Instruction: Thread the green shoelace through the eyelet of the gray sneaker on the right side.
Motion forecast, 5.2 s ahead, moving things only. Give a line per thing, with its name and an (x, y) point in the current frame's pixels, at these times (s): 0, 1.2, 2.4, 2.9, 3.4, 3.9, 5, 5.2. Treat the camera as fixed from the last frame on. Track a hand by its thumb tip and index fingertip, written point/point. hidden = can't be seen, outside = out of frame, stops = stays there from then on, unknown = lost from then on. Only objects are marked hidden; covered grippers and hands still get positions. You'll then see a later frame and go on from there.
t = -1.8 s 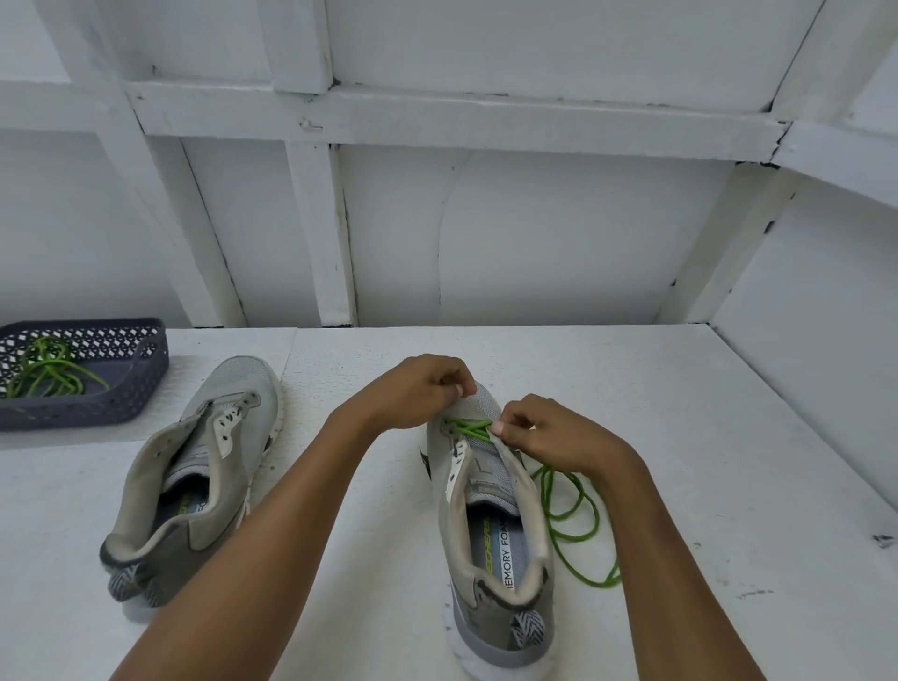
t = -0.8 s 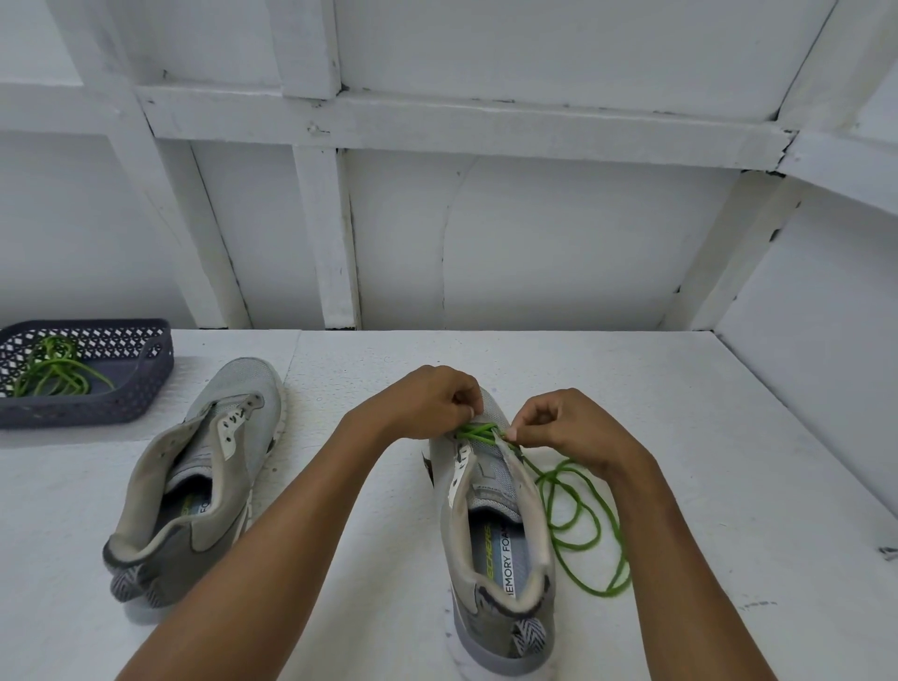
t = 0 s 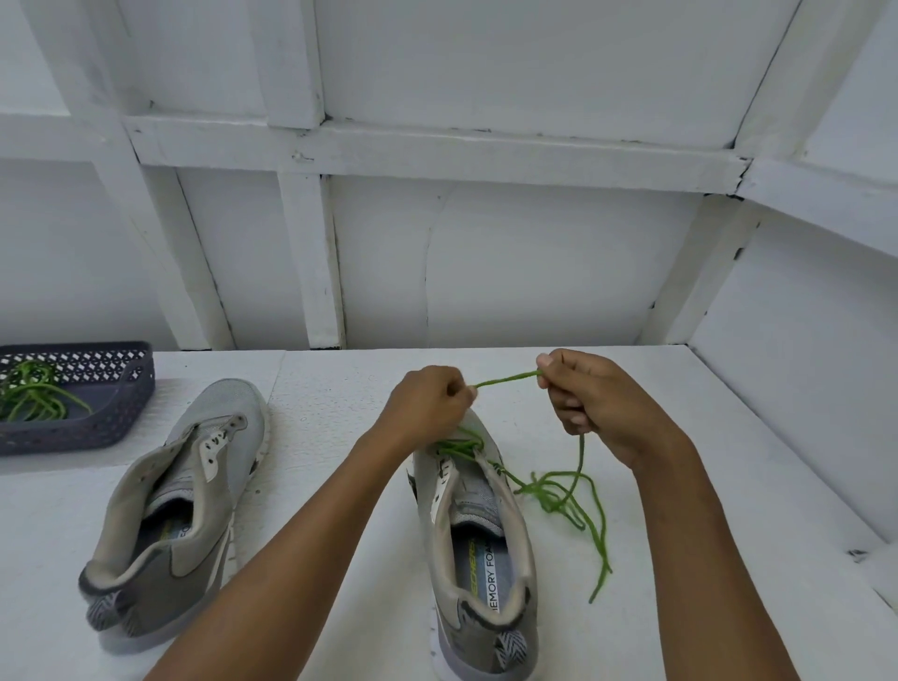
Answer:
green shoelace: (526, 482) (514, 469) (504, 463) (513, 472) (538, 505) (450, 450) (440, 439) (445, 448)
left hand: (476, 386)/(463, 407) (467, 332)/(464, 332) (463, 407)/(432, 426) (458, 444)/(448, 411) (462, 444)/(426, 463) (425, 460)/(423, 472) (423, 411)/(421, 415) (394, 371)/(394, 376)
right hand: (538, 354)/(546, 387) (531, 352)/(538, 388) (500, 401)/(501, 406) (479, 442)/(476, 446) (476, 449)/(468, 453) (467, 452)/(457, 458) (454, 451)/(450, 452) (470, 444)/(462, 444)

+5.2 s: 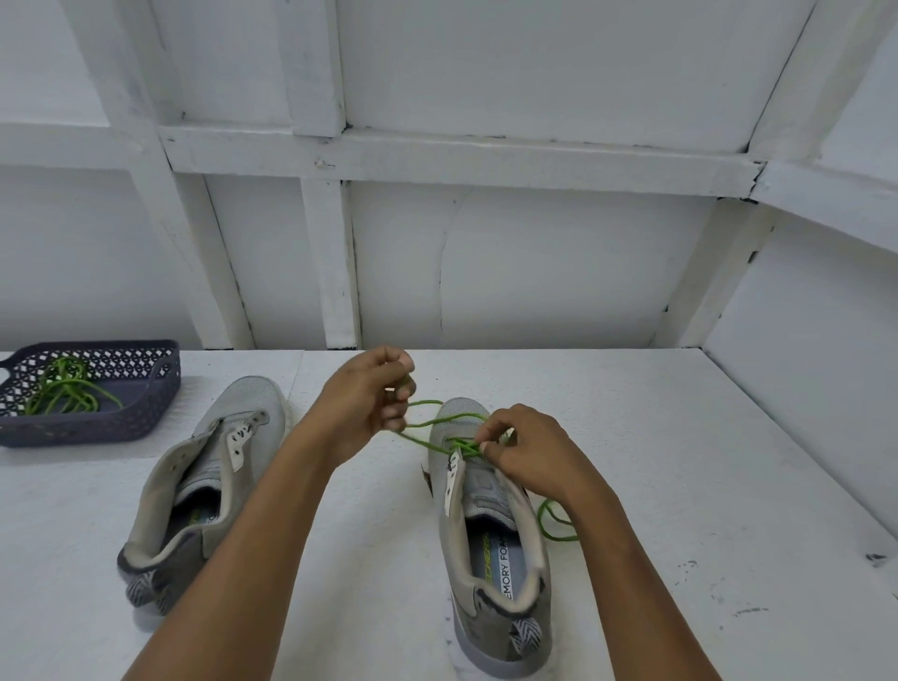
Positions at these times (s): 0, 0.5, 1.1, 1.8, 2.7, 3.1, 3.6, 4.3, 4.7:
left hand: (411, 369)/(411, 373) (423, 384)/(424, 393) (450, 435)/(445, 457) (448, 434)/(443, 457) (428, 433)/(433, 438) (427, 445)/(421, 450) (369, 397)/(364, 410) (435, 459)/(444, 455) (425, 450)/(442, 456)
right hand: (485, 441)/(477, 441) (492, 456)/(506, 465) (499, 426)/(509, 450) (493, 416)/(498, 415) (521, 413)/(509, 408) (486, 455)/(499, 458) (513, 455)/(530, 465) (497, 446)/(494, 443) (471, 458)/(472, 458)

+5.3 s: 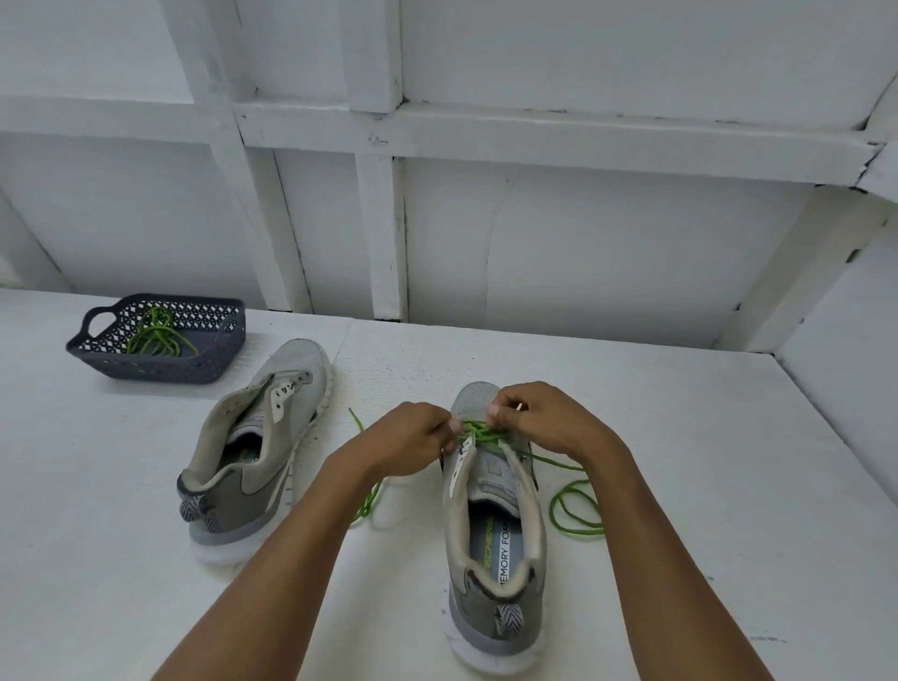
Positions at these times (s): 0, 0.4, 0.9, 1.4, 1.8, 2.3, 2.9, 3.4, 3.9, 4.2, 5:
green shoelace: (483, 433) (472, 428) (473, 430) (481, 434) (472, 430) (482, 434) (479, 433) (485, 432) (509, 441) (509, 442) (528, 451)
left hand: (457, 421)/(444, 451) (459, 431)/(462, 439) (458, 436)/(463, 436) (455, 433)/(453, 432) (458, 434)/(457, 448) (455, 444)/(449, 451) (367, 420)/(356, 421) (388, 415)/(397, 406) (501, 437)/(502, 441) (498, 444)/(502, 442) (477, 430)/(480, 426)
right hand: (488, 407)/(487, 424) (483, 443)/(480, 438) (481, 441)/(483, 444) (482, 413)/(483, 425) (483, 435)/(481, 445) (498, 429)/(505, 429) (494, 447)/(513, 446) (516, 448)/(521, 458) (526, 451)/(522, 458) (523, 449)/(524, 455) (585, 411)/(586, 414)

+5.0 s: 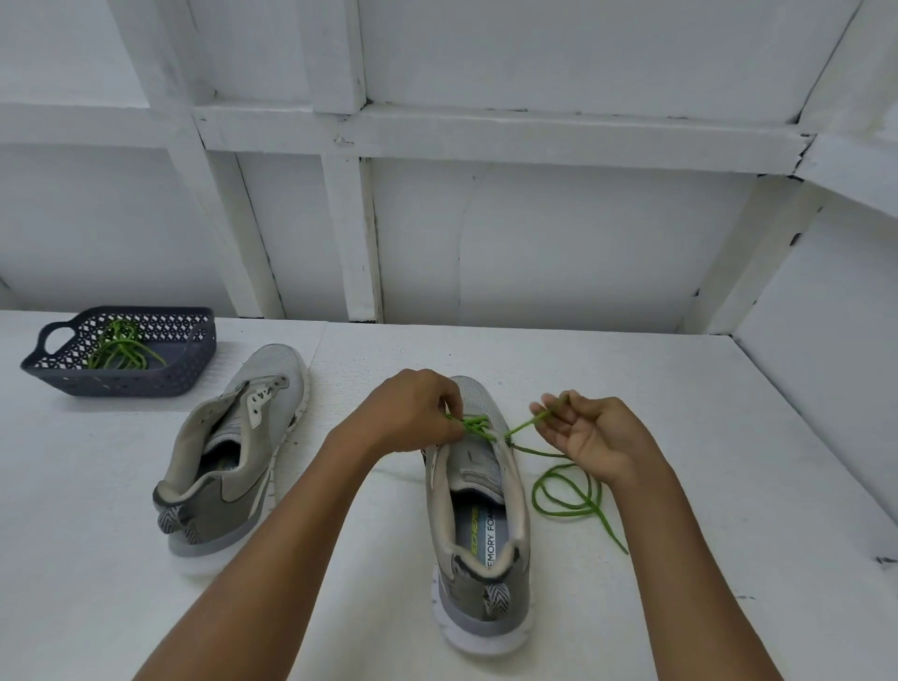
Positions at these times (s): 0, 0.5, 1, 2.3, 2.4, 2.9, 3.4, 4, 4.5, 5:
green shoelace: (508, 440) (488, 430) (486, 429) (533, 450) (538, 451) (551, 469) (551, 480) stops
left hand: (457, 422)/(460, 418) (421, 389)/(434, 387) (386, 348)/(396, 349) (441, 423)/(438, 426) (447, 425)/(446, 424) (459, 413)/(466, 420) (476, 432)/(479, 437) (485, 428)/(474, 436) (474, 425)/(480, 425) (472, 435)/(472, 433)
right hand: (561, 397)/(561, 399) (525, 408)/(529, 421) (523, 434)/(528, 445) (562, 388)/(572, 402) (556, 388)/(573, 406) (512, 439)/(515, 445) (509, 434)/(510, 452) (501, 435)/(510, 454) (507, 452)/(505, 436) (505, 443)/(505, 448)

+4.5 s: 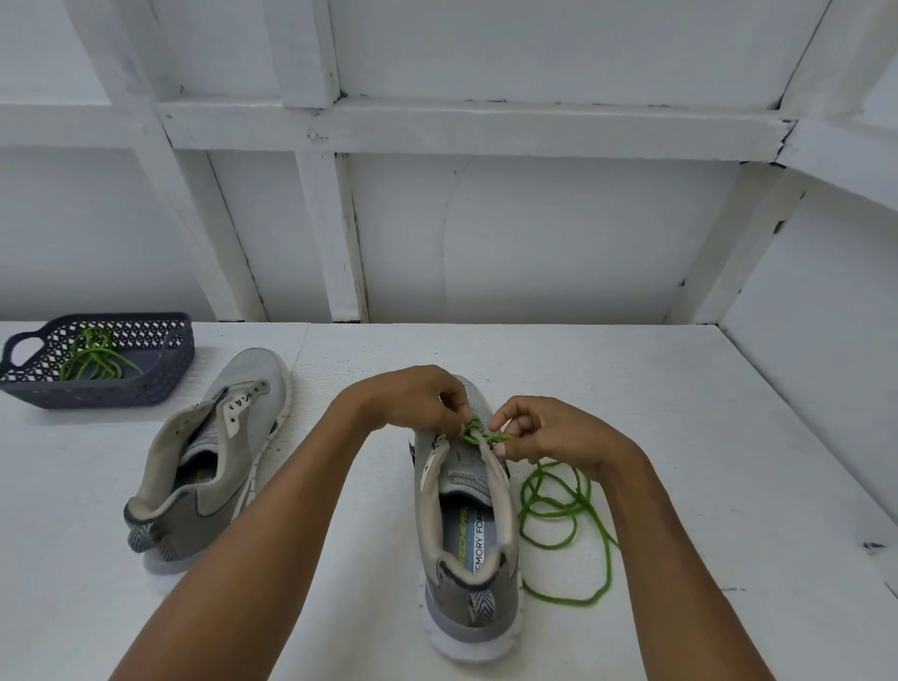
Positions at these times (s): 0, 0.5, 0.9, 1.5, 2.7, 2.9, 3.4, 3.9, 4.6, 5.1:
green shoelace: (543, 482) (543, 480) (543, 482) (537, 477) (536, 476) (537, 474) (538, 475) (536, 475) (529, 465) (536, 466)
left hand: (460, 425)/(465, 425) (458, 435)/(458, 434) (466, 425)/(464, 435) (444, 408)/(457, 416) (459, 429)/(459, 433) (449, 429)/(456, 431) (460, 430)/(460, 433) (460, 421)/(446, 436) (448, 398)/(455, 407) (447, 393)/(458, 393)
right hand: (494, 452)/(492, 435) (491, 443)/(492, 448) (484, 427)/(496, 455) (487, 428)/(493, 447) (486, 439)/(492, 447) (492, 436)/(503, 447) (491, 437)/(496, 444) (493, 436)/(495, 454) (491, 415)/(494, 422) (483, 428)/(497, 446)

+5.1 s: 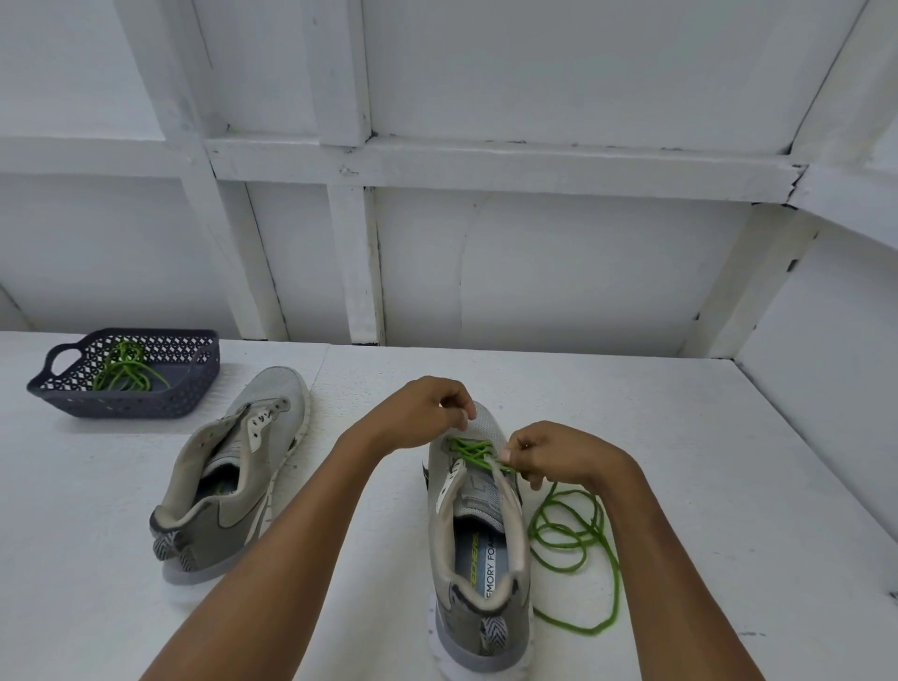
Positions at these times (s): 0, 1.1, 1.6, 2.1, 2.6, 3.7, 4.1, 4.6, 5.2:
green shoelace: (549, 494) (521, 465) (501, 449) (485, 450) (504, 466) (457, 445) (453, 439) (453, 440) (464, 446)
left hand: (462, 417)/(473, 418) (486, 415)/(484, 397) (442, 323)/(438, 348) (436, 369)/(420, 398) (478, 453)/(442, 462) (436, 463)/(441, 471) (433, 463)/(442, 467) (439, 457)/(439, 461) (427, 451)/(427, 460)
right hand: (497, 453)/(511, 472) (556, 354)/(556, 387) (568, 346)/(586, 386) (573, 348)/(592, 370) (512, 425)/(508, 415) (477, 459)/(469, 470) (459, 455)/(455, 464) (458, 462)/(456, 465) (474, 455)/(493, 435)

